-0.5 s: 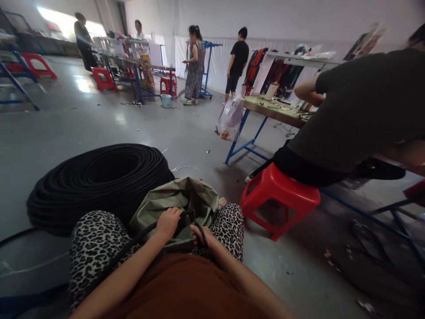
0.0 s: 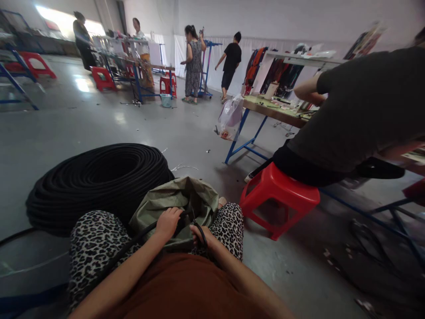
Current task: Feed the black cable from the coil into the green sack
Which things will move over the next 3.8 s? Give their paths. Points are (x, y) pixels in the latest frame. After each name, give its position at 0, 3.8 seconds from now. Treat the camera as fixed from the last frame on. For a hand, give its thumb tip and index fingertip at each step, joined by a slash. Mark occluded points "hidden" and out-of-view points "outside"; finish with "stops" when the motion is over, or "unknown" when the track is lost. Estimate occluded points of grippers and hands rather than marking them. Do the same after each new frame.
left hand: (178, 218)/(183, 213) (180, 208)/(184, 202)
right hand: (190, 226)/(192, 234) (194, 219)/(195, 229)

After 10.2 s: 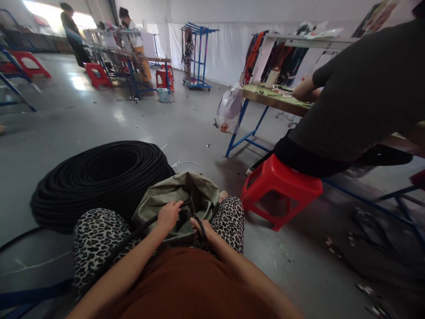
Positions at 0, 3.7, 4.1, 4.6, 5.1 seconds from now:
left hand: (179, 209)/(182, 203) (176, 210)/(179, 205) (177, 213)/(181, 208) (178, 216)/(183, 210) (178, 218)/(184, 213)

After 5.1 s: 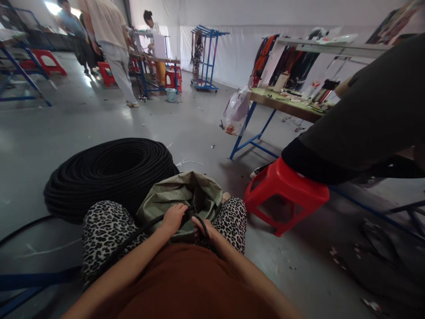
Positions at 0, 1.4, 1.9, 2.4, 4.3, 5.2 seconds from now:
left hand: (182, 215)/(188, 211) (182, 214)/(185, 210) (180, 214)/(184, 211) (180, 209)/(182, 204) (180, 215)/(185, 210) (181, 214)/(184, 211)

